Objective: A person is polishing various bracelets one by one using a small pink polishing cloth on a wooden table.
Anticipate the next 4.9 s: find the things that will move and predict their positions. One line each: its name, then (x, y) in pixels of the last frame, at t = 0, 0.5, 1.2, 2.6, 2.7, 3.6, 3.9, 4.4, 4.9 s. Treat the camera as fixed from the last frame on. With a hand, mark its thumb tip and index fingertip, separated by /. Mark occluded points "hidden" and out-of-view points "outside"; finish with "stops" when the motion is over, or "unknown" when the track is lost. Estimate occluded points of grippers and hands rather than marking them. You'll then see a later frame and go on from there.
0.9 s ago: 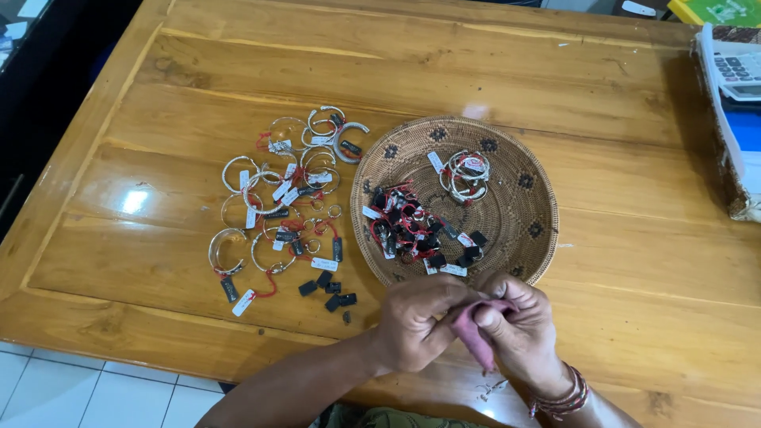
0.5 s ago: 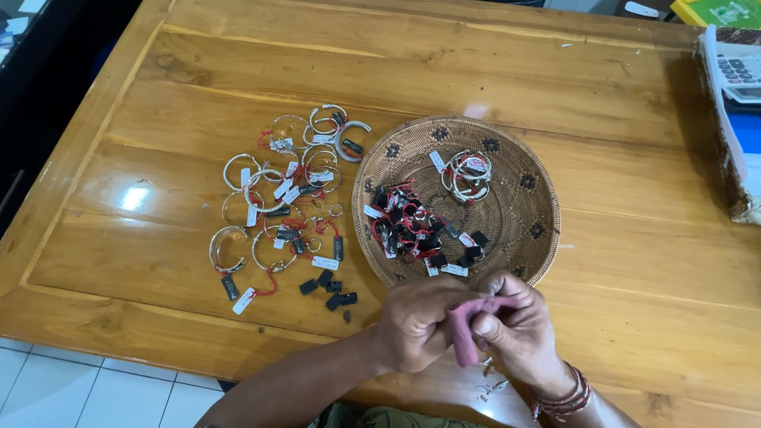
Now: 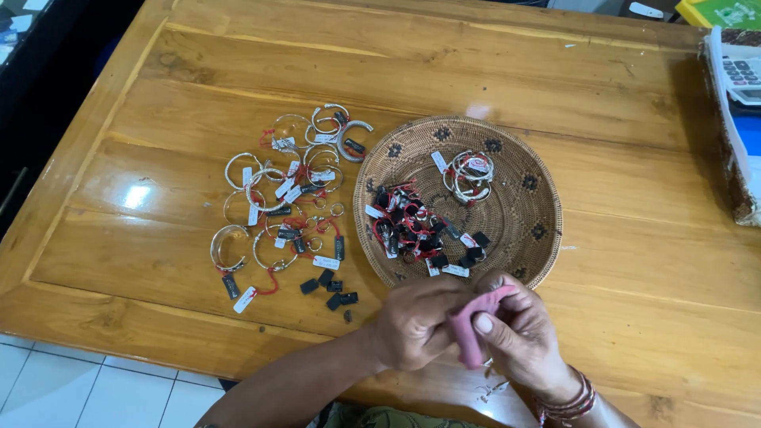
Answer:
pink polishing cloth: (471, 322) (464, 310) (474, 287) (531, 256) (553, 271) (486, 315) (481, 318) (479, 328) (477, 328)
left hand: (479, 321)/(479, 313) (476, 318)/(479, 299) (471, 298)/(458, 304) (475, 297)/(481, 290) (476, 296)/(478, 295) (484, 313)/(490, 311) (469, 310)/(482, 309) (486, 315)/(485, 306) (477, 311)/(479, 307)
right hand: (483, 319)/(482, 315) (477, 316)/(477, 310) (479, 295)/(492, 292) (552, 255)/(545, 274) (552, 279)/(542, 274) (497, 287)/(493, 298) (498, 293)/(494, 299) (484, 317)/(487, 289) (493, 311)/(477, 287)

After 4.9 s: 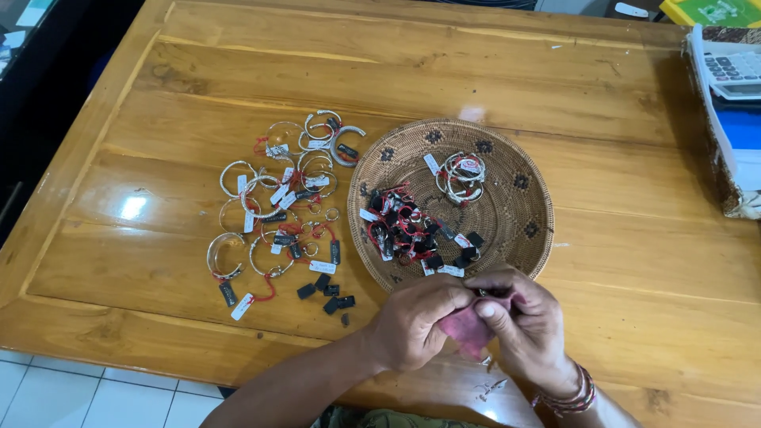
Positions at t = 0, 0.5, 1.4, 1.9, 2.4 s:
pink polishing cloth: (470, 326) (477, 328) (468, 321) (527, 266) (464, 326)
right hand: (484, 309)/(470, 286) (495, 303)/(480, 296) (490, 304)/(475, 294) (548, 272)/(532, 271) (482, 301)/(473, 282)

